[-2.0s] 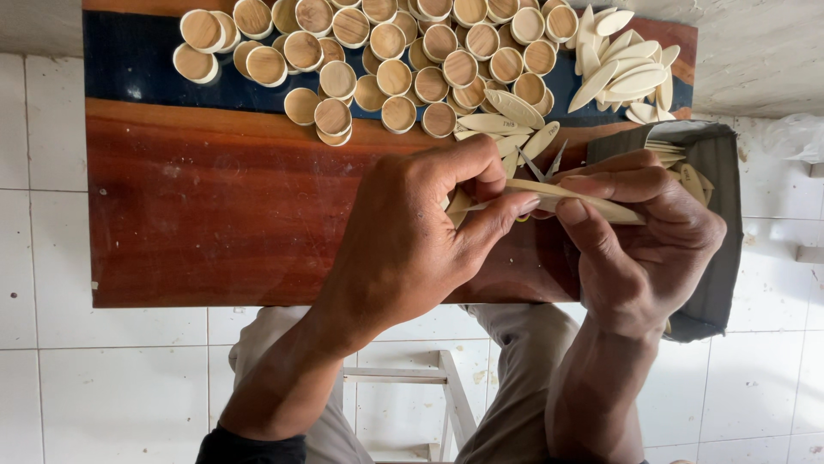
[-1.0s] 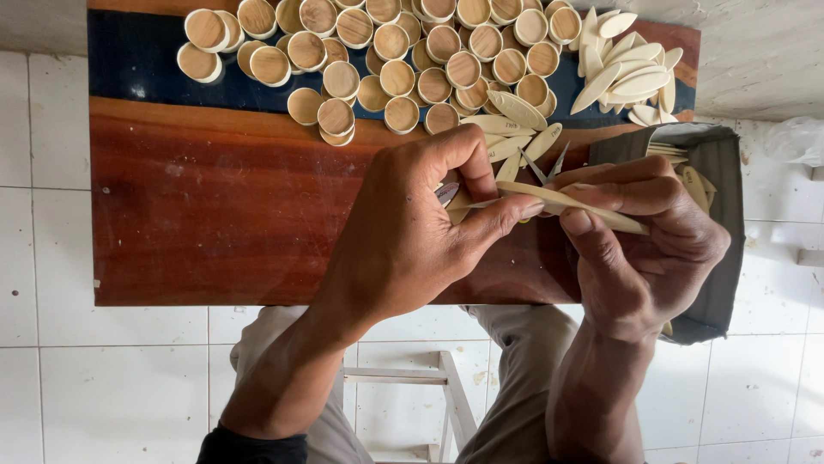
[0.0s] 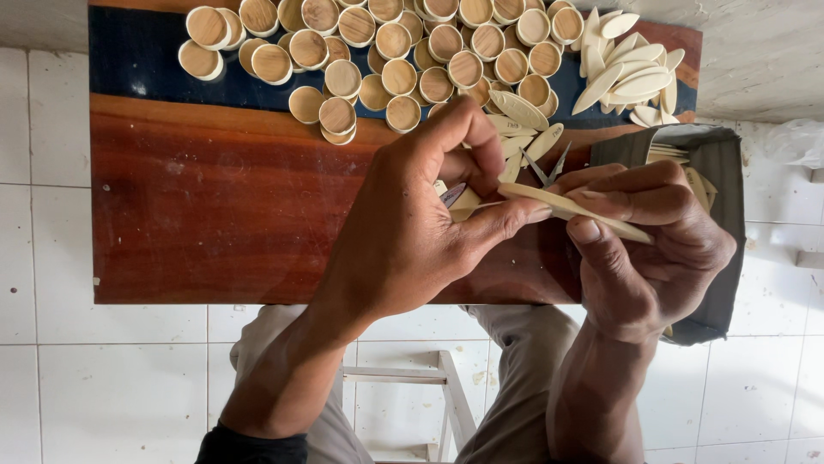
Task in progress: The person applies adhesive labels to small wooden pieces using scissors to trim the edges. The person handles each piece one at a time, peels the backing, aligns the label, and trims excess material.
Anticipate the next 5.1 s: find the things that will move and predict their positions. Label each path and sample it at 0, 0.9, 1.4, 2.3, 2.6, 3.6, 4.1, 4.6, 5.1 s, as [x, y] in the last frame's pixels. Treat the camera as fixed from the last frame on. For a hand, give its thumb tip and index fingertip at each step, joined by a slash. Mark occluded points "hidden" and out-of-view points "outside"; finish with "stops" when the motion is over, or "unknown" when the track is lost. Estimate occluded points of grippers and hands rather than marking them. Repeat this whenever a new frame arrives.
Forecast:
pale oval wooden piece with adhesive label: [574, 211] [566, 212] [582, 204] [579, 203] [585, 204] [582, 210] [580, 209] [560, 200] [559, 195]
left hand: [541, 207]/[487, 182] [526, 219]/[531, 220] [538, 203]/[543, 202] [535, 192]/[540, 208] [540, 196]/[551, 207] [539, 205]/[550, 208] [540, 201]/[545, 207] [535, 189]/[531, 201] [497, 212]/[493, 213]
right hand: [580, 220]/[591, 208] [569, 206]/[573, 199] [589, 202]/[591, 192] [587, 203]/[591, 197] [592, 207]/[598, 198] [593, 216]/[602, 203] [590, 216]/[597, 203] [565, 212]/[566, 185] [564, 195]/[569, 187]

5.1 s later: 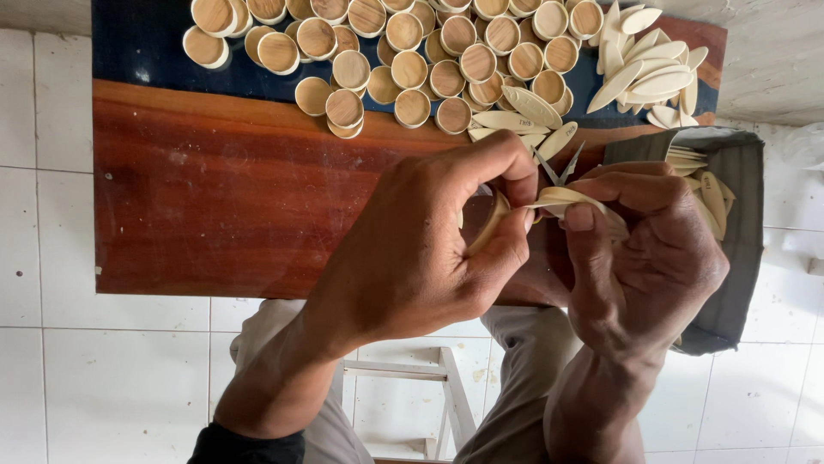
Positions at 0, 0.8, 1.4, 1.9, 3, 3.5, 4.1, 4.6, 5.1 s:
pale oval wooden piece with adhesive label: [579, 204] [565, 200] [575, 196] [581, 195] [592, 180] [588, 179] [572, 184] [575, 179] [576, 175]
left hand: [512, 220]/[509, 222] [524, 196]/[510, 205] [548, 203]/[527, 206] [549, 196]/[538, 208] [547, 205]/[511, 205] [570, 196]/[542, 219] [553, 191]/[517, 220] [567, 187]/[523, 233] [567, 185]/[528, 228]
right hand: [583, 202]/[588, 193] [562, 205]/[550, 190] [580, 201]/[569, 194] [581, 198]/[571, 197] [591, 183]/[586, 183] [594, 189]/[579, 185] [574, 187]/[563, 188] [586, 179]/[571, 189] [585, 174]/[569, 193]

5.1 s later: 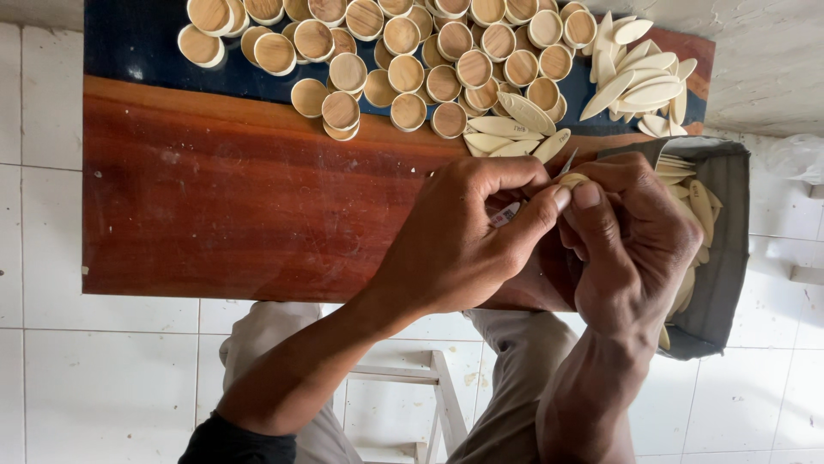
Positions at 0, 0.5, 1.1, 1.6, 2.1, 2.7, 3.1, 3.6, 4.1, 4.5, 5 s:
pale oval wooden piece with adhesive label: [573, 182] [576, 184] [576, 191] [570, 186] [576, 183] [599, 188] [594, 187] [591, 189] [580, 189] [575, 175] [579, 178]
left hand: [564, 191]/[526, 232] [558, 199]/[529, 228] [545, 195]/[510, 220] [542, 202]/[514, 230] [565, 194]/[558, 239] [589, 202]/[589, 239] [579, 198]/[572, 231] [580, 197]/[561, 236] [577, 207]/[541, 228] [556, 196]/[537, 228] [560, 184]/[552, 206]
right hand: [581, 180]/[565, 199] [590, 185]/[572, 200] [567, 190]/[563, 196] [582, 184]/[569, 209] [590, 182]/[572, 203] [613, 186]/[597, 207] [607, 186]/[584, 198] [600, 184]/[581, 198] [602, 178]/[582, 198] [588, 167]/[567, 179] [599, 162]/[577, 167]

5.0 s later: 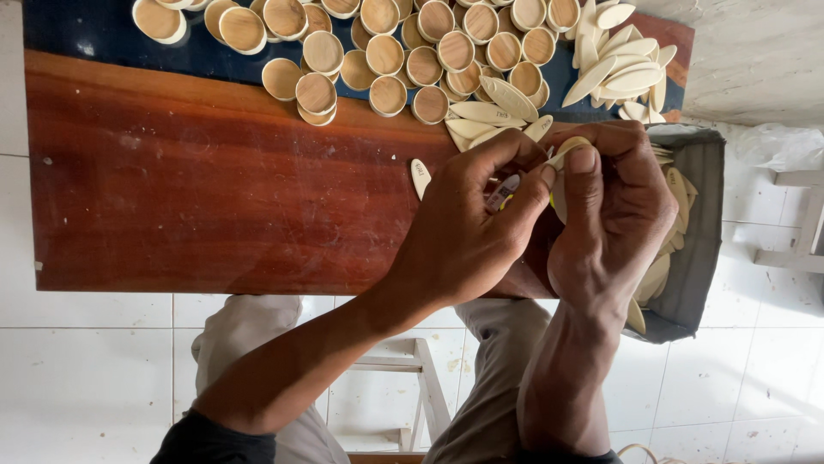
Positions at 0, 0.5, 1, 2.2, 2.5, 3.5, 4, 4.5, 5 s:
pale oval wooden piece with adhesive label: [564, 165] [562, 170] [561, 170] [539, 198] [550, 185] [549, 183] [547, 191] [544, 188] [563, 184]
left hand: [545, 171]/[536, 194] [552, 168]/[544, 166] [551, 177]/[548, 184] [547, 167]/[519, 194] [550, 181]/[535, 186] [535, 186]/[522, 201] [529, 183]/[517, 197] [525, 177]/[512, 193] [557, 180]/[533, 179]
right hand: [585, 148]/[562, 153] [586, 148]/[563, 154] [589, 145]/[555, 151] [568, 162]/[564, 147] [574, 165]/[567, 150] [573, 159]/[566, 154] [565, 166]/[556, 158] [572, 162]/[559, 158] [594, 164]/[583, 163]

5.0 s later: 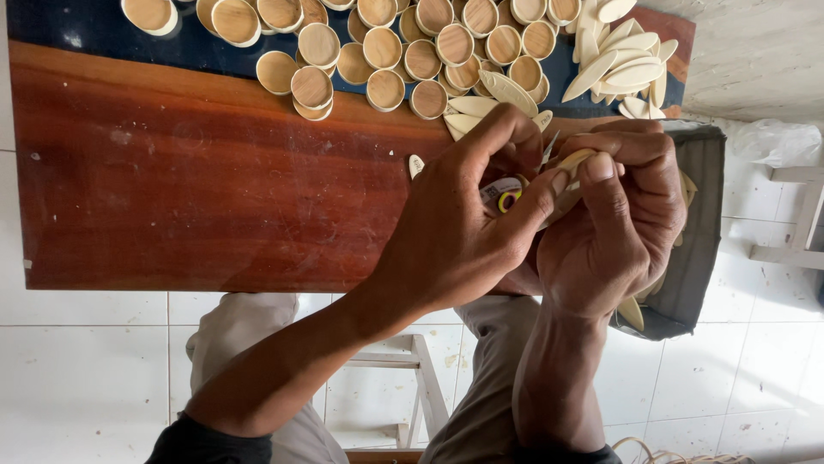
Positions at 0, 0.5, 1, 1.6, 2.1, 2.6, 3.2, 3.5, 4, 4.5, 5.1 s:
pale oval wooden piece with adhesive label: [568, 180] [568, 179] [552, 173] [552, 171] [559, 168] [554, 158] [526, 163] [533, 175] [541, 180] [543, 180] [550, 176]
left hand: [563, 177]/[537, 176] [562, 170]/[546, 185] [556, 167]/[533, 183] [546, 192]/[518, 171] [523, 189]/[519, 180] [521, 158]/[468, 159] [514, 135]/[483, 160] [534, 130]/[487, 157] [537, 123]/[490, 158] [533, 122]/[495, 147] [546, 140]/[494, 161]
right hand: [599, 160]/[588, 160] [601, 164]/[573, 154] [572, 160]/[560, 142] [587, 156]/[579, 146] [597, 153]/[597, 149] [598, 138]/[587, 138] [551, 141]/[561, 124] [556, 145]/[545, 134] [547, 152]/[544, 138] [541, 160]/[539, 145] [568, 145]/[564, 135]

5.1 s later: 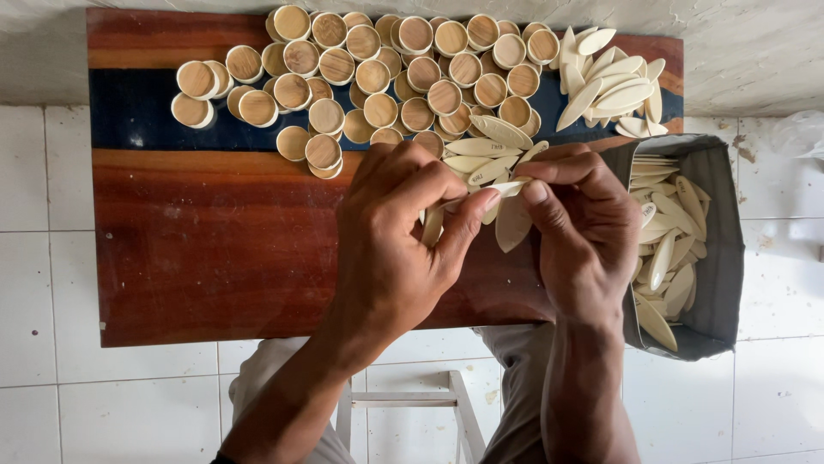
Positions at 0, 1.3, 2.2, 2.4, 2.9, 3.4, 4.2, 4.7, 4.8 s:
pale oval wooden piece with adhesive label: [512, 215] [500, 222] [508, 237] [504, 232] [500, 216] [501, 205] [494, 210] stops
left hand: [493, 189]/[456, 210] [500, 194]/[462, 219] [513, 196]/[492, 208] [504, 194]/[475, 220] [502, 194]/[460, 212] [510, 196]/[473, 210] [483, 208]/[454, 228] [490, 206]/[467, 228] [493, 205]/[463, 226]
right hand: [529, 185]/[527, 176] [513, 199]/[520, 188] [519, 200]/[525, 193] [519, 197]/[525, 196] [529, 193]/[536, 184] [534, 200]/[535, 185] [522, 200]/[527, 187] [532, 199]/[534, 184] [536, 194]/[541, 179]

